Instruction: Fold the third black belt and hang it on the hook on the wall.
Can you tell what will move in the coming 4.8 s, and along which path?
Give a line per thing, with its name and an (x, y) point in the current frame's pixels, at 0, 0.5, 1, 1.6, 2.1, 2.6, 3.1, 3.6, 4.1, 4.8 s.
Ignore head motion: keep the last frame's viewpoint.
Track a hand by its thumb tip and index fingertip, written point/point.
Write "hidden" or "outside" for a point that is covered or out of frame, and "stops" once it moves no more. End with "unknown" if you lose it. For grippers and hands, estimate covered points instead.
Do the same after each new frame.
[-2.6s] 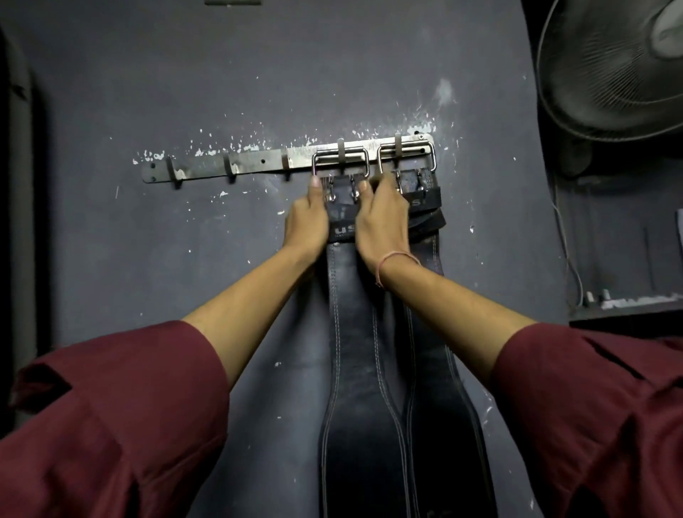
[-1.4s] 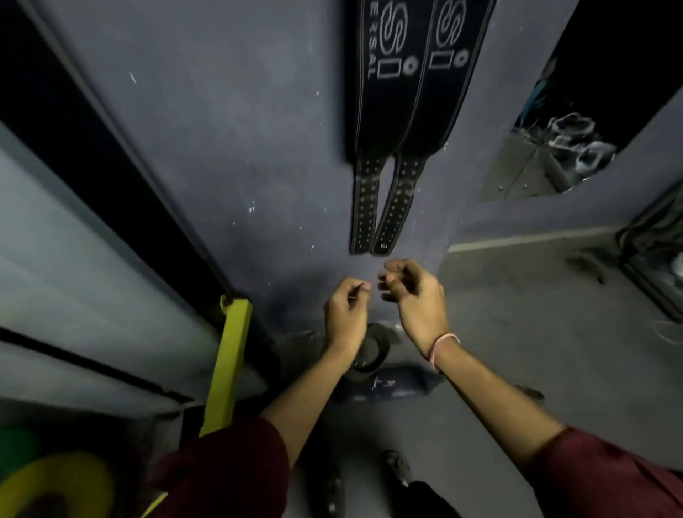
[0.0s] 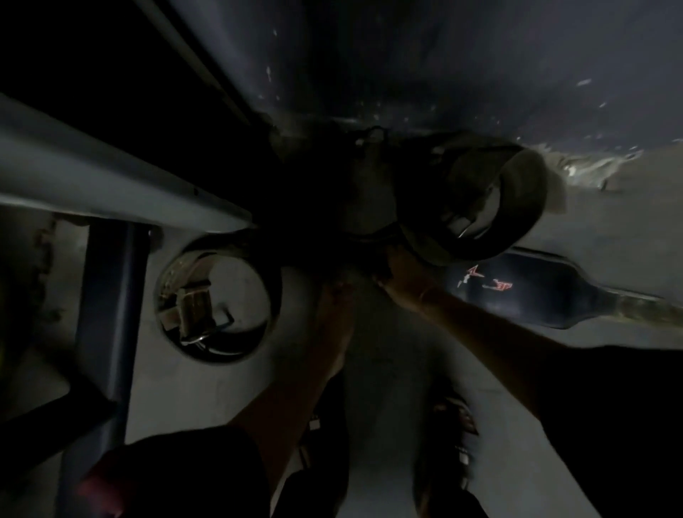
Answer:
black belt with red logo: (486, 284) (492, 299) (499, 314) outside hidden hidden hidden hidden hidden hidden

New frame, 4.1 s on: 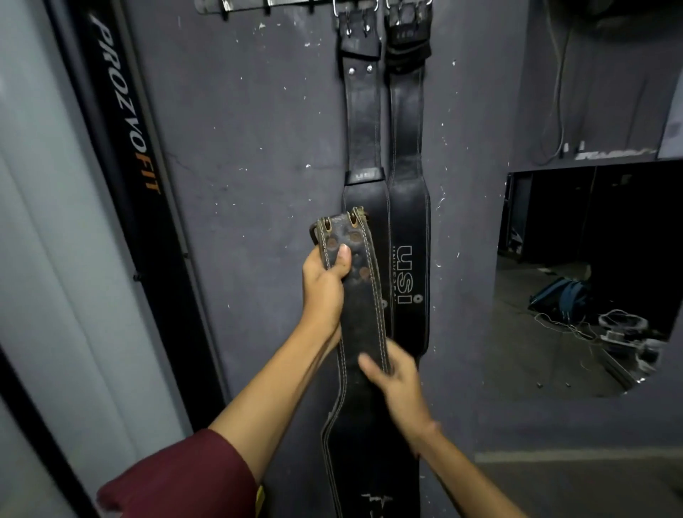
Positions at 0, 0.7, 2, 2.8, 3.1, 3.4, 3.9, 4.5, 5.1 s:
black belt with red logo: (372, 481) (316, 444) (319, 376) (320, 384) (327, 333) (329, 306) (323, 280) (316, 288) (319, 269)
left hand: (348, 254)/(353, 249) (313, 277)/(306, 295) (293, 278)/(294, 279) (293, 271)/(297, 280) (308, 303)/(302, 294) (313, 308)/(308, 303) (302, 277)/(301, 276) (303, 293)/(292, 282) (301, 341)/(297, 336)
right hand: (359, 355)/(353, 339) (324, 287)/(325, 272) (326, 307)/(333, 293) (329, 386)/(342, 361) (335, 331)/(347, 309) (332, 312)/(351, 283) (335, 342)/(348, 316) (317, 323)/(335, 290) (321, 302)/(339, 268)

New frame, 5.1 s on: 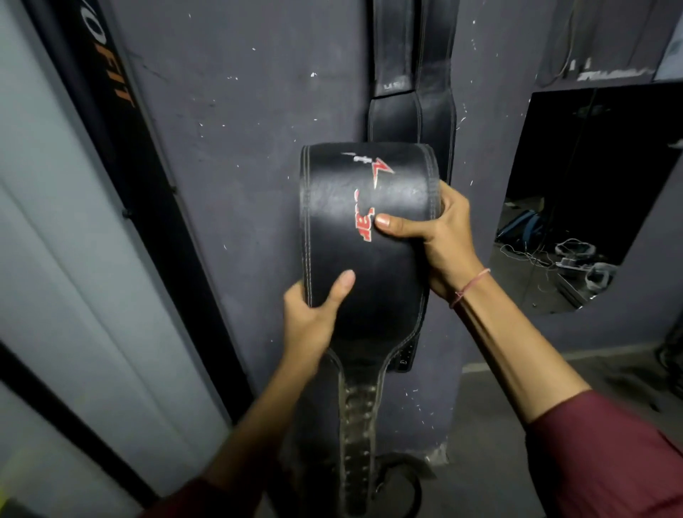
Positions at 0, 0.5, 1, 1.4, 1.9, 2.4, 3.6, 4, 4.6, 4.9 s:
black belt with red logo: (368, 192) (375, 241) (371, 265) (357, 308) (379, 347) (378, 380) (366, 412) (368, 412) (394, 436) (384, 436)
left hand: (350, 275)/(341, 270) (363, 236)/(359, 233) (347, 252)/(349, 245) (313, 225)/(323, 238) (348, 217)/(354, 218) (369, 233)/(378, 252) (349, 179)/(350, 182) (360, 270)/(354, 273) (353, 181)/(356, 170) (355, 188)/(355, 176)
right hand: (376, 229)/(391, 190) (387, 294)/(396, 246) (383, 256)/(378, 239) (372, 312)/(369, 277) (386, 273)/(389, 241) (384, 266)/(396, 244) (369, 229)/(382, 242) (366, 222)/(372, 233) (384, 290)/(384, 284) (384, 328)/(390, 330)

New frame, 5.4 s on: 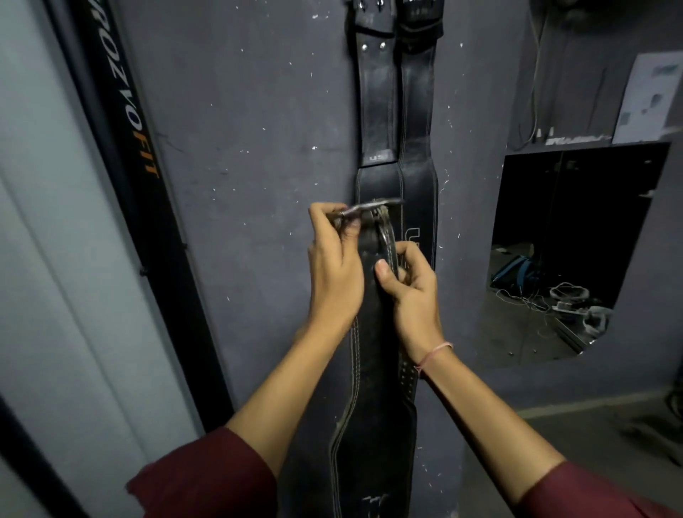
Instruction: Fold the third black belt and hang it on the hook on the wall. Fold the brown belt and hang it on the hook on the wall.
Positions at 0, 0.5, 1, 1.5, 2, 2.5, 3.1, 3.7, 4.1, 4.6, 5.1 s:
black belt with red logo: (374, 481) (361, 455) (341, 432) (333, 311) (334, 203) (329, 186) (334, 211) (335, 257) stops
left hand: (351, 217)/(351, 216) (300, 200)/(325, 226) (272, 184)/(301, 211) (281, 92)/(296, 127) outside outside (296, 18)/(300, 37) (297, 194)/(300, 199) (323, 416)/(328, 419) outside outside
right hand: (379, 261)/(377, 260) (367, 212)/(359, 236) (347, 181)/(340, 211) (346, 95)/(334, 122) outside outside (350, 1)/outside (327, 192)/(326, 187) (343, 401)/(336, 398) outside outside

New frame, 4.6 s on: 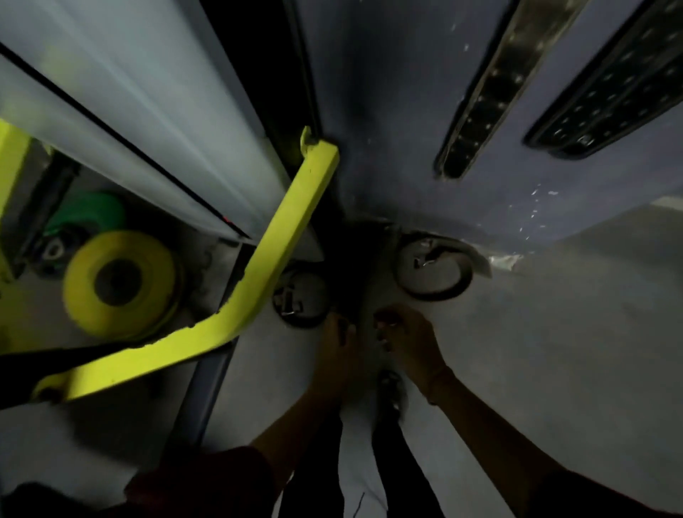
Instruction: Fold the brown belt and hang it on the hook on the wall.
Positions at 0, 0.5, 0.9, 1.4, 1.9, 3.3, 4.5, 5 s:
brown belt: (301, 297) (301, 297) (302, 302) (309, 302) (380, 333) (552, 434) hidden hidden
left hand: (351, 327)/(352, 329) (306, 327)/(302, 321) (299, 316)/(295, 303) (305, 317)/(305, 319) (370, 345)/(366, 340) outside unknown
right hand: (380, 323)/(374, 316) (322, 326)/(318, 324) (310, 315)/(305, 308) (311, 321)/(310, 313) (372, 347)/(372, 336) (681, 418)/outside unknown

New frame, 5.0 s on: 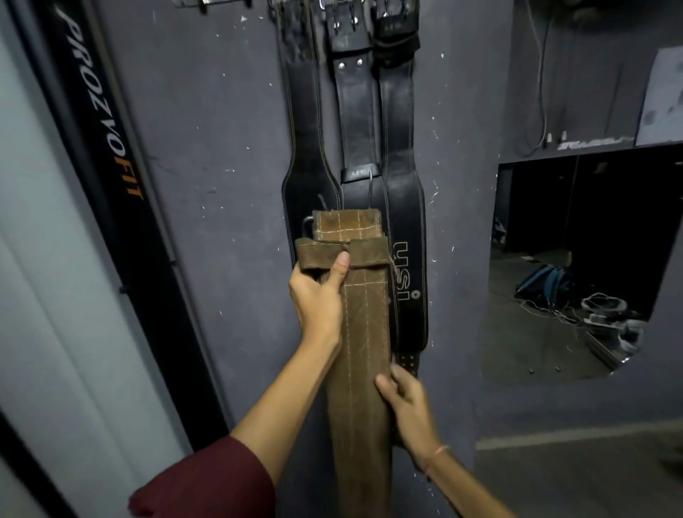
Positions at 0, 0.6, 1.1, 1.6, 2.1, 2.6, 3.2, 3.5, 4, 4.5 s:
brown belt: (359, 395) (363, 393) (342, 346) (342, 342) (347, 340) (334, 314) (350, 352) (361, 373) (349, 366) (348, 392)
left hand: (344, 255)/(334, 255) (325, 243)/(333, 250) (312, 250)/(326, 258) (327, 274)/(329, 265) (328, 277)/(334, 279) (313, 277)/(318, 277) (338, 268)/(333, 280) (358, 305)/(356, 293) (328, 273)/(341, 277) (332, 270)/(334, 261)
right hand: (371, 377)/(362, 367) (362, 300)/(357, 282) (348, 367)/(352, 351) (346, 254)/(342, 249) (347, 380)/(349, 362) (331, 277)/(329, 269) (350, 318)/(355, 301) (355, 275)/(350, 295) (352, 314)/(355, 293) (350, 280)/(348, 280)

